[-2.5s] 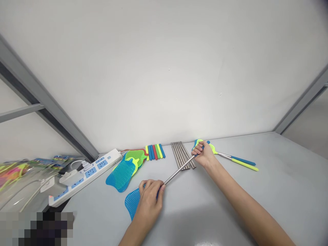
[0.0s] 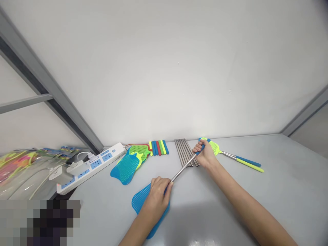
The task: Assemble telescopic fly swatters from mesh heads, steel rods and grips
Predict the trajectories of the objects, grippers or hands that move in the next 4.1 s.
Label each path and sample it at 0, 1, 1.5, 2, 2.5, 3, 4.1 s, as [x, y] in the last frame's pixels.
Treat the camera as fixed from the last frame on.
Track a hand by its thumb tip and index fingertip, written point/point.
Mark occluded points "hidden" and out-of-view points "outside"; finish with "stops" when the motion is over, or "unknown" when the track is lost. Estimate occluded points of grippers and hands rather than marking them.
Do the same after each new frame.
blue telescopic fly swatter: [175, 177] [178, 180] [176, 181] [173, 180] [172, 179] [173, 182] [175, 184]
left hand: [172, 185]/[173, 190] [174, 187]/[172, 196] [173, 187]/[171, 197] [170, 186]/[168, 196] [169, 185]/[167, 196] [172, 187]/[169, 196] [174, 189]/[171, 197]
right hand: [200, 140]/[203, 145] [209, 142]/[210, 146] [208, 144]/[209, 149] [206, 143]/[207, 150] [204, 144]/[205, 152] [206, 155]/[208, 154] [211, 154]/[210, 156]

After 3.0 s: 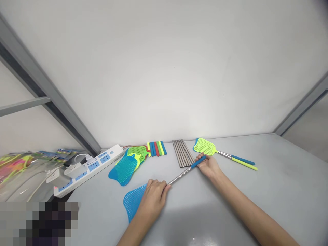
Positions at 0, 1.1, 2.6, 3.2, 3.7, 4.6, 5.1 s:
blue telescopic fly swatter: [171, 182] [173, 184] [177, 187] stops
left hand: [170, 186]/[167, 195] [172, 188]/[169, 196] [175, 190]/[172, 200] stops
right hand: [203, 155]/[205, 154] [208, 154]/[207, 156] [211, 158]/[214, 163] [213, 159]/[214, 162] [215, 160]/[215, 162] [216, 162]/[217, 165] [217, 162]/[218, 166]

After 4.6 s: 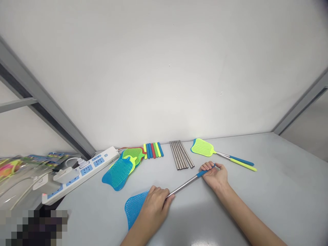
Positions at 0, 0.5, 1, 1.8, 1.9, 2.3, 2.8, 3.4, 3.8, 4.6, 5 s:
right hand: [214, 163]/[215, 167] [215, 164]/[216, 168] [214, 164]/[216, 167] [214, 163]/[215, 167] [213, 163]/[215, 166] [213, 164]/[213, 164] [213, 164]/[211, 160] [211, 163]/[211, 158] [211, 164]/[211, 158] [199, 163]/[205, 175] [198, 166]/[204, 179]

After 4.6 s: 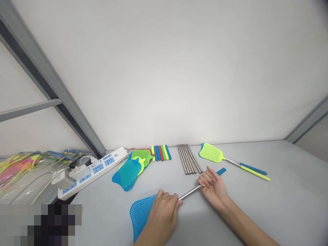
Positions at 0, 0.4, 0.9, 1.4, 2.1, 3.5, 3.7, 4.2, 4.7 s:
blue telescopic fly swatter: [182, 197] [181, 199] [183, 198] [182, 199] [183, 201] [195, 186] [192, 187] stops
left hand: [178, 200]/[177, 211] [178, 201]/[176, 212] [179, 201]/[178, 213] [180, 201]/[178, 213] [181, 202]/[180, 214] [175, 187]/[175, 185] [175, 187]/[175, 185] stops
right hand: [210, 168]/[215, 181] [207, 171]/[214, 184] [208, 172]/[213, 186] [206, 174]/[212, 189] [206, 176]/[212, 192] [228, 162]/[234, 174] [227, 166]/[232, 177] [224, 167]/[228, 179] [222, 169]/[226, 181]

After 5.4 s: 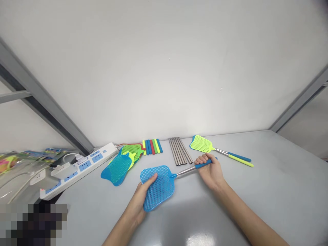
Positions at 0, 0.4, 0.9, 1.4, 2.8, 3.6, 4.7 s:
blue telescopic fly swatter: [179, 174] [171, 168] [166, 159] [166, 159] [204, 149] [195, 153] [208, 148]
blue mesh swatter head: [116, 168] [116, 168] [116, 168] [116, 168] [116, 167] [124, 170] [124, 171]
left hand: [157, 175]/[161, 174] [141, 167]/[143, 162] [136, 165]/[133, 156] [139, 167]/[131, 153] [134, 168]/[130, 161] [148, 172]/[145, 159] [141, 169]/[136, 157]
right hand: [206, 153]/[209, 161] [200, 154]/[197, 160] [197, 156]/[192, 157] [193, 159]/[187, 156] [212, 152]/[210, 150] [204, 152]/[203, 152] [214, 148]/[214, 150]

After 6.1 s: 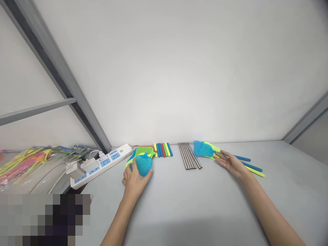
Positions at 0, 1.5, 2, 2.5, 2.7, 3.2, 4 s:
blue telescopic fly swatter: [221, 153] [230, 155] stops
blue mesh swatter head: [142, 166] [177, 184] [175, 181] [173, 179] [173, 179] stops
steel rod: [195, 155] [195, 155] [198, 153] [197, 147] stops
left hand: [150, 168]/[134, 158] [181, 199]/[175, 170] [179, 195]/[173, 168] [176, 190]/[172, 166] [175, 190]/[172, 166] [176, 189]/[170, 163] [176, 188]/[170, 162]
right hand: [222, 153]/[222, 151] [202, 166]/[201, 159] [206, 163]/[206, 163] [202, 167]/[201, 161] [204, 166]/[202, 161] [208, 160]/[207, 163] [214, 154]/[211, 155]

